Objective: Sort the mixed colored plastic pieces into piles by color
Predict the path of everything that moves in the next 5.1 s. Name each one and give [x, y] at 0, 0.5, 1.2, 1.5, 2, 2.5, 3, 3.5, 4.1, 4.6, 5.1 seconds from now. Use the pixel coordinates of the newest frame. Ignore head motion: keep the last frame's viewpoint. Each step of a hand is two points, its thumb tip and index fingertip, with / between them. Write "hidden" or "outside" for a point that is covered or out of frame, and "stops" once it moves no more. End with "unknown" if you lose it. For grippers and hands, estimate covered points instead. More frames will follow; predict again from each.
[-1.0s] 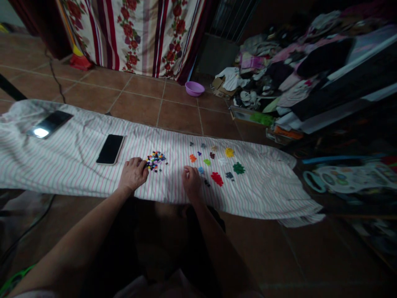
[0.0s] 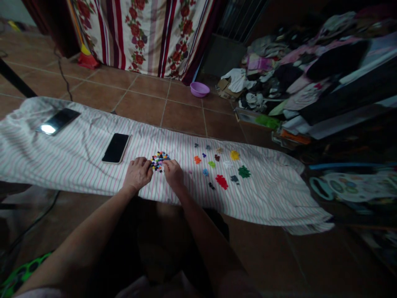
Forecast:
right hand: [165, 164]/[162, 162] [166, 164]/[163, 162] [174, 173]/[171, 169] [187, 175]/[183, 171] [193, 175]/[190, 172] [190, 175]/[190, 171] [189, 173]/[187, 173] [189, 173]/[186, 173] unknown

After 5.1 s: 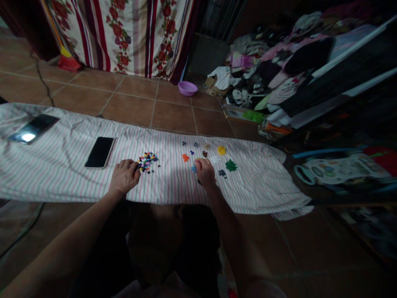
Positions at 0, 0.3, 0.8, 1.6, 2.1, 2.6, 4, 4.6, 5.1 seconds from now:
right hand: [198, 163]/[194, 163] [208, 160]/[205, 160] [209, 164]/[206, 163] stops

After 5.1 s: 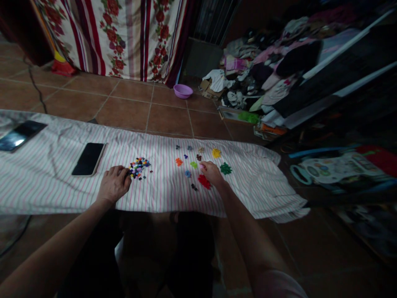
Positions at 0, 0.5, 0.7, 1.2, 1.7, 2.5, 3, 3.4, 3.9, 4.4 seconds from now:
small bunch of pink plastic pieces: [201, 166] [201, 166] [201, 166] [201, 166] [230, 181] [231, 182] [231, 181] [231, 181] [232, 180] [231, 184]
right hand: [203, 168]/[199, 166] [202, 168]/[199, 166] [202, 167]/[200, 166] [203, 166]/[200, 165] [233, 183]/[229, 182] [233, 186]/[230, 183] [233, 186]/[230, 182] [234, 185]/[230, 182] [233, 184]/[232, 180] [205, 185]/[201, 183]

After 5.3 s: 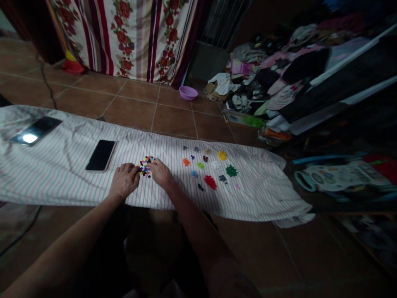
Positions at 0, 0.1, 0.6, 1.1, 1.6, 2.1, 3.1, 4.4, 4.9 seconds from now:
pink plastic piece: hidden hidden hidden [153, 168] [163, 170] [178, 177] [239, 186] hidden [234, 186]
right hand: [151, 168]/[145, 165] [152, 168]/[147, 167] [151, 171]/[148, 168] [154, 171]/[151, 168] [165, 172]/[164, 169] [180, 175]/[176, 174] [240, 189]/[237, 186] [229, 180]/[227, 176] [171, 180]/[166, 177]

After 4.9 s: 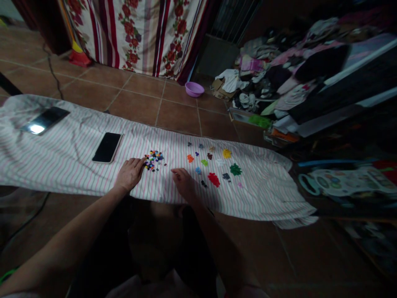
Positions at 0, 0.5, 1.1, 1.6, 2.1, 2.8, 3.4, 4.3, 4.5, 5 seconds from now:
pink plastic piece: hidden hidden hidden hidden [163, 163] [232, 184] [242, 188] hidden hidden hidden
left hand: [144, 167]/[147, 160] [146, 166]/[147, 162] [148, 161]/[149, 152] [152, 165]/[156, 156] stops
right hand: [175, 175]/[170, 172] [161, 169]/[157, 165] [159, 165]/[157, 161] [159, 164]/[155, 162] [164, 166]/[161, 164] [234, 188]/[232, 185] [244, 192]/[243, 190] [188, 175]/[183, 173] [168, 161]/[162, 158] [154, 153]/[151, 153]

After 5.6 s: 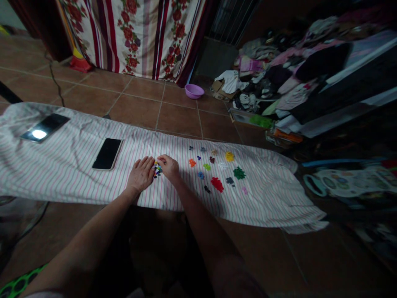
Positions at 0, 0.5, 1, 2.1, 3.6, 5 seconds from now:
pink plastic piece: [157, 160] [162, 162] [177, 176] [246, 196] hidden hidden
right hand: [158, 161]/[157, 160] [164, 164]/[163, 163] [179, 176]/[176, 175] [246, 198]/[247, 197] [202, 184]/[198, 181] [163, 163]/[162, 162]

